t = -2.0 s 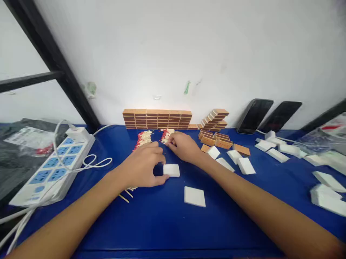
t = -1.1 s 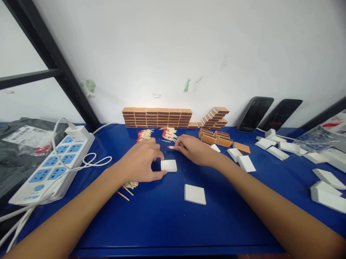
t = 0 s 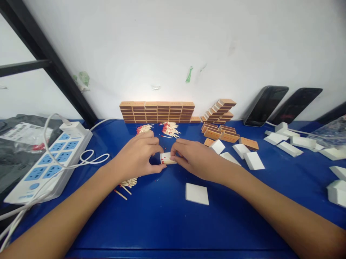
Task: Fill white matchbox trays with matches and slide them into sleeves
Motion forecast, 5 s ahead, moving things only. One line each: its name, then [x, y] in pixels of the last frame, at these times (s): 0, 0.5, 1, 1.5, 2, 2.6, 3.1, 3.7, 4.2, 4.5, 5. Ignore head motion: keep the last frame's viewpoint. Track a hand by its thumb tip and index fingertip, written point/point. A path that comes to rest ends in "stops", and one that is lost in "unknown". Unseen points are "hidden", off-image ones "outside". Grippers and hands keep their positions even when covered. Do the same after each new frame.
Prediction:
white matchbox tray: [168, 158] [168, 157] [169, 157] [167, 155] [167, 155] [166, 154] stops
small bunch of red-tipped matches: hidden hidden hidden hidden hidden [171, 135] [168, 150] [166, 154] hidden hidden hidden
left hand: [165, 163]/[162, 156] [165, 161]/[162, 153] [165, 161]/[161, 152] [162, 159]/[159, 151] [163, 159]/[160, 152] [162, 158]/[159, 151] [161, 157]/[159, 150] [163, 158]/[159, 150] [162, 159]/[158, 151] [161, 159]/[158, 151] [159, 158]/[157, 149]
right hand: [175, 156]/[175, 160] [178, 137]/[180, 140] [173, 136]/[173, 139] [171, 137]/[172, 140] [169, 136]/[169, 137] [175, 136]/[175, 139] [173, 148]/[175, 149] [169, 151]/[171, 152] [178, 136]/[179, 138] [177, 137]/[178, 140] [175, 139]/[176, 140]

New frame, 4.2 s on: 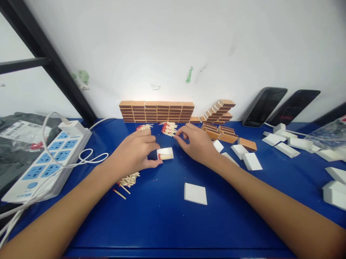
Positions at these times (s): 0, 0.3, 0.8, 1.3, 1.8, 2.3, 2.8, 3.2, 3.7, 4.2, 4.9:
small bunch of red-tipped matches: hidden hidden [169, 140] [167, 142] [164, 152] hidden hidden hidden hidden hidden hidden
small bunch of red-tipped matches: hidden hidden hidden hidden hidden hidden hidden [165, 139] [162, 154] [162, 154] hidden
left hand: [161, 159]/[158, 151] [160, 159]/[157, 151] [158, 158]/[156, 149] [158, 156]/[156, 148] [161, 157]/[156, 151] [155, 161]/[151, 155] [156, 160]/[153, 154] stops
right hand: [177, 136]/[178, 138] [176, 137]/[177, 140] [174, 139]/[175, 140] [171, 140]/[173, 140] [167, 150]/[169, 151] [161, 142]/[164, 143] [166, 139]/[167, 140] [169, 138]/[169, 141] [168, 151]/[169, 152] [166, 152]/[168, 154] [170, 136]/[170, 137]

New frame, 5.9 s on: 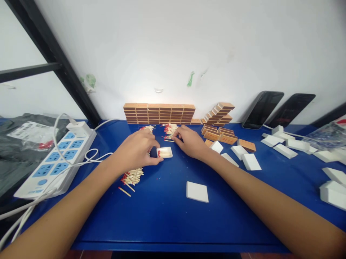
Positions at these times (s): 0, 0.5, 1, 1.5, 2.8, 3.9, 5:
small bunch of red-tipped matches: [169, 140] [168, 140] [169, 140] [169, 139] [167, 149] hidden hidden
right hand: [174, 137]/[175, 139] [174, 139]/[175, 142] [176, 138]/[174, 140] [175, 138]/[175, 140] [174, 147]/[174, 149] [172, 140]/[173, 141] [167, 143]/[168, 146]

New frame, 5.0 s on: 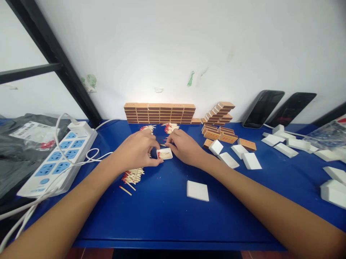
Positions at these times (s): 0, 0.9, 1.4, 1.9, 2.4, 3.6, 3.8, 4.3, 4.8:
small bunch of red-tipped matches: hidden [170, 141] [170, 143] [164, 152] hidden hidden hidden hidden hidden
right hand: [167, 142]/[168, 146] [173, 140]/[174, 142] [174, 141]/[175, 143] [169, 149]/[170, 152] [175, 136]/[173, 134] [168, 141]/[169, 142] [169, 141]/[169, 140] [171, 141]/[171, 144] [175, 143]/[177, 147]

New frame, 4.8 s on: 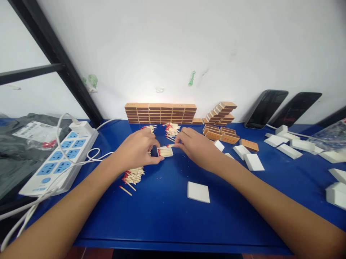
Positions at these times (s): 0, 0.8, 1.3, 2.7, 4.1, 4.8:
small bunch of red-tipped matches: [172, 145] [168, 151] [168, 153] hidden hidden hidden
small bunch of red-tipped matches: hidden hidden hidden [174, 140] [168, 150] [166, 151]
right hand: [176, 143]/[178, 147] [173, 148]/[174, 150] [172, 149]/[172, 152] [179, 139]/[180, 142] [174, 148]/[175, 151] [172, 153]/[173, 155]

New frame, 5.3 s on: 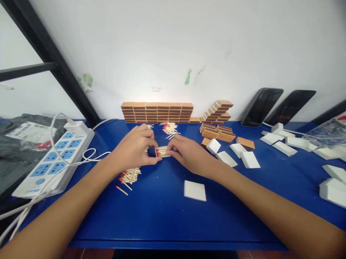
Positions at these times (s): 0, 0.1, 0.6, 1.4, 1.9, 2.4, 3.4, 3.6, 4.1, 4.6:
small bunch of red-tipped matches: hidden hidden hidden [171, 140] [172, 140] [171, 139] [163, 150] hidden hidden hidden
right hand: [170, 151]/[170, 153] [169, 152]/[169, 153] [175, 138]/[170, 135] [172, 138]/[175, 142] [175, 134]/[175, 135] [176, 136]/[177, 140] [167, 149]/[168, 152] [173, 139]/[174, 140] [167, 147]/[168, 151] [177, 135]/[178, 137]

